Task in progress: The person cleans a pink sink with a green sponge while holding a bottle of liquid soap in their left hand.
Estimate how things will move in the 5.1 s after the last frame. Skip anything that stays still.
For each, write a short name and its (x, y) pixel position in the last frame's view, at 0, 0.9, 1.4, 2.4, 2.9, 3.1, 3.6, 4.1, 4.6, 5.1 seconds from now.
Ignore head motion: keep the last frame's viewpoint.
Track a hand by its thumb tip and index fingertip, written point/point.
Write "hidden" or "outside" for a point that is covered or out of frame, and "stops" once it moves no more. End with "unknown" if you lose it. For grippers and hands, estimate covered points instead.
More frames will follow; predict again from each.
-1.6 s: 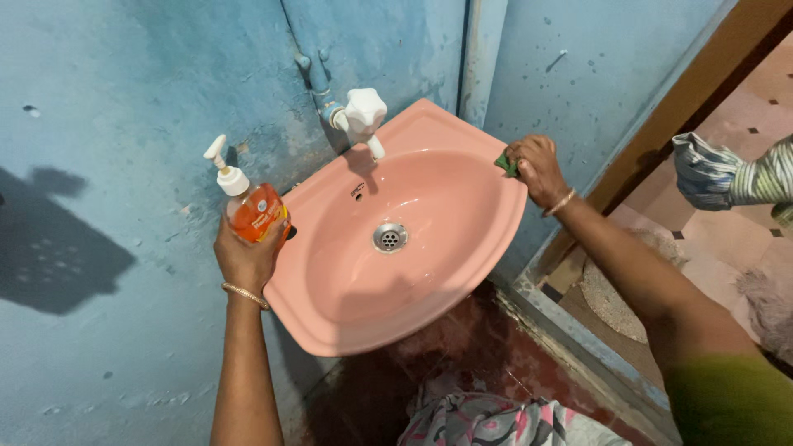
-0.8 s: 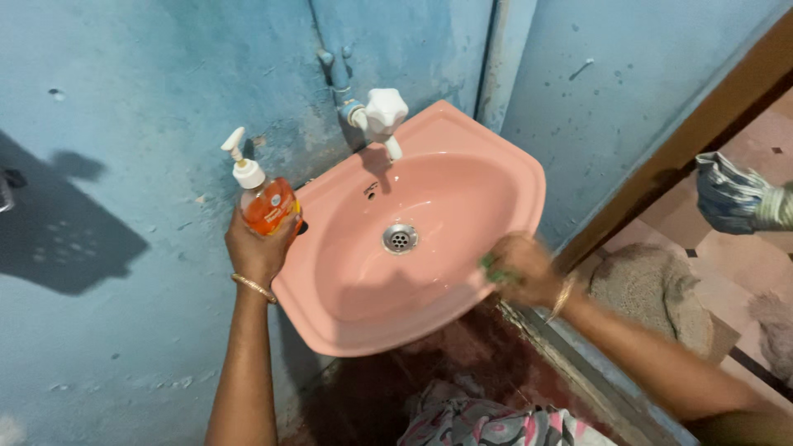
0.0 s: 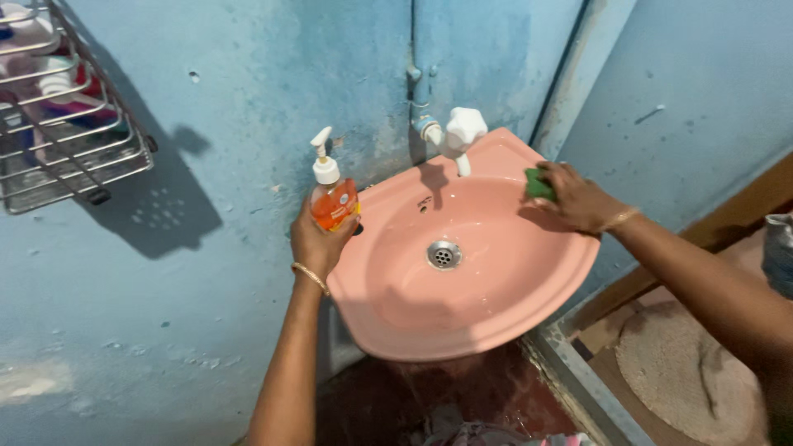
green sponge: (538, 185) (457, 179) (537, 262) (403, 242) (411, 307) (532, 255) (421, 337) (526, 318) (578, 239) (528, 150)
right hand: (530, 201)/(535, 167) (472, 208)/(464, 179) (536, 274)/(527, 274) (370, 267)/(399, 246) (422, 319)/(408, 309) (517, 284)/(513, 279) (429, 379)/(406, 351) (511, 309)/(514, 301) (580, 262)/(564, 252) (513, 155)/(529, 151)

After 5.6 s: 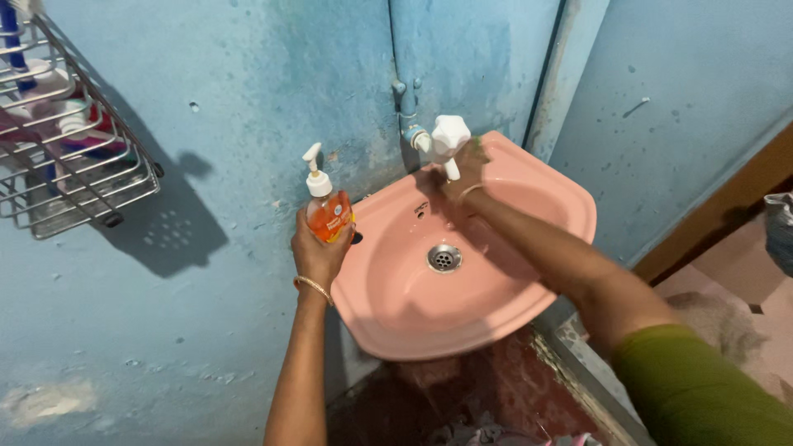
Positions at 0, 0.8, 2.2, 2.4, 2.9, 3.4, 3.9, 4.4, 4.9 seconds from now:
green sponge: (476, 147) (511, 178) (520, 310) (565, 244) (549, 194) (494, 150) (522, 173) (532, 179) (501, 159)
right hand: (418, 182)/(433, 156) (510, 197)/(499, 170) (524, 324)/(515, 316) (576, 259)/(558, 255) (549, 216)/(544, 183) (499, 167)/(492, 152) (535, 198)/(517, 170) (531, 198)/(528, 176) (504, 173)/(501, 146)

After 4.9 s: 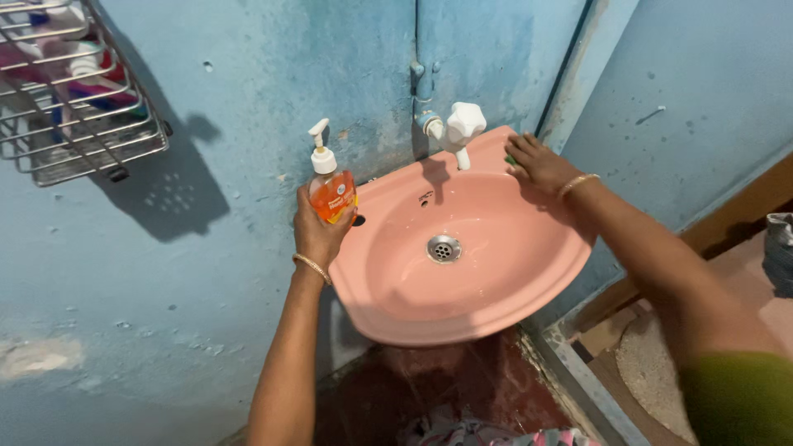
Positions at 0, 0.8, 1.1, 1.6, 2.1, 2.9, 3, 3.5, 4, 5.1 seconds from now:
green sponge: (511, 157) (453, 335) (583, 238) (448, 348) (556, 200) (512, 169) (501, 164) (544, 210) (484, 269) (506, 228)
right hand: (513, 171)/(512, 144) (454, 337)/(453, 314) (590, 251)/(572, 243) (447, 338)/(454, 326) (553, 207)/(547, 182) (503, 195)/(508, 151) (493, 188)/(497, 145) (538, 233)/(536, 186) (474, 290)/(465, 278) (495, 267)/(484, 242)

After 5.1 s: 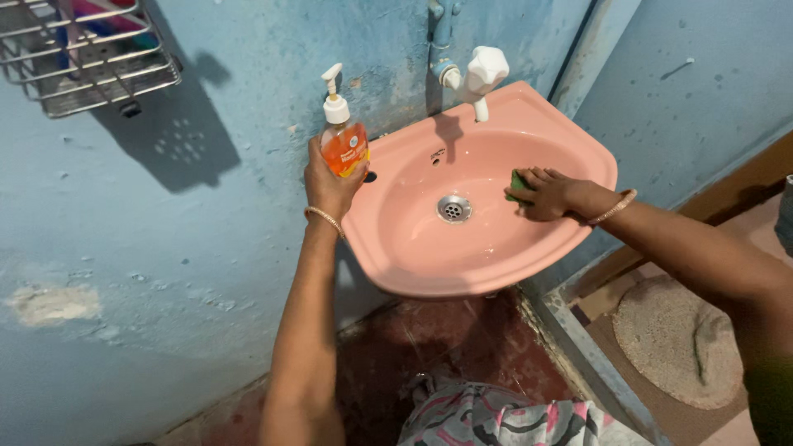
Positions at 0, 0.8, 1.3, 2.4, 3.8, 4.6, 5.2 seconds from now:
green sponge: (518, 186) (449, 246) (477, 157) (495, 154) (510, 234) (520, 181) (514, 205)
right hand: (504, 225)/(494, 200) (432, 255)/(435, 226) (424, 133)/(464, 128) (448, 149)/(453, 127) (510, 237)/(491, 231) (501, 224)/(501, 191) (507, 236)/(501, 211)

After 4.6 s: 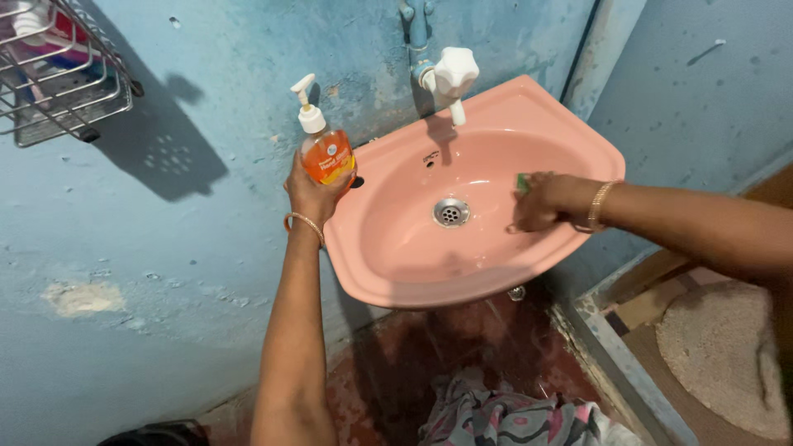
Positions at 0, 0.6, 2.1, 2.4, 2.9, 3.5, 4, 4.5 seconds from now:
orange liquid soap pump bottle: (326, 154) (320, 149) (321, 150) (328, 147) (334, 148) (345, 155) (358, 167) (362, 151)
green sponge: (523, 183) (513, 210) (336, 246) (430, 293) (371, 259) (603, 151) (439, 129) (507, 95)
left hand: (355, 169)/(321, 144) (350, 165)/(320, 142) (349, 170)/(313, 145) (354, 169)/(319, 150) (358, 162)/(327, 139) (368, 160)/(345, 143) (377, 175)/(362, 148) (382, 169)/(374, 138)
right hand: (501, 229)/(505, 193) (502, 243)/(502, 215) (345, 296)/(330, 256) (434, 322)/(425, 302) (359, 309)/(367, 256) (566, 204)/(583, 160) (413, 185)/(422, 139) (479, 165)/(490, 112)

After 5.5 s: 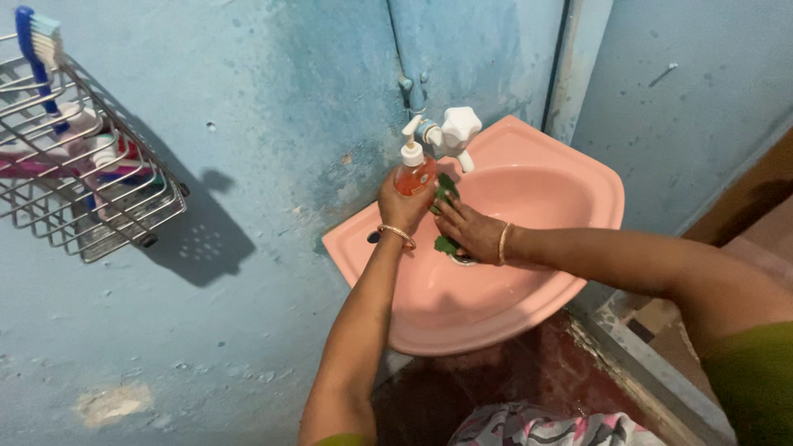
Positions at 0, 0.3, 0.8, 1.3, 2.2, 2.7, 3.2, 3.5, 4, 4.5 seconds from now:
orange liquid soap pump bottle: (415, 175) (414, 172) (413, 171) (392, 178) (400, 190) (393, 185) (393, 183) (395, 179) (387, 178) (394, 180)
green sponge: (446, 188) (448, 202) (522, 220) (440, 268) (494, 201) (436, 302) (441, 230) (464, 294) (466, 298) (586, 186)
left hand: (435, 182)/(416, 166) (436, 183)/(416, 166) (431, 180)/(410, 159) (413, 188)/(398, 168) (419, 197)/(384, 167) (419, 193)/(379, 166) (416, 190)/(379, 164) (420, 186)/(381, 162) (412, 184)/(373, 162) (418, 187)/(381, 165)
right hand: (464, 248)/(439, 216) (472, 248)/(446, 233) (519, 227)/(530, 231) (452, 285)/(440, 278) (494, 210)/(490, 203) (451, 301)/(438, 297) (437, 225)/(440, 219) (469, 301)/(456, 294) (472, 305)/(457, 295) (593, 202)/(588, 196)

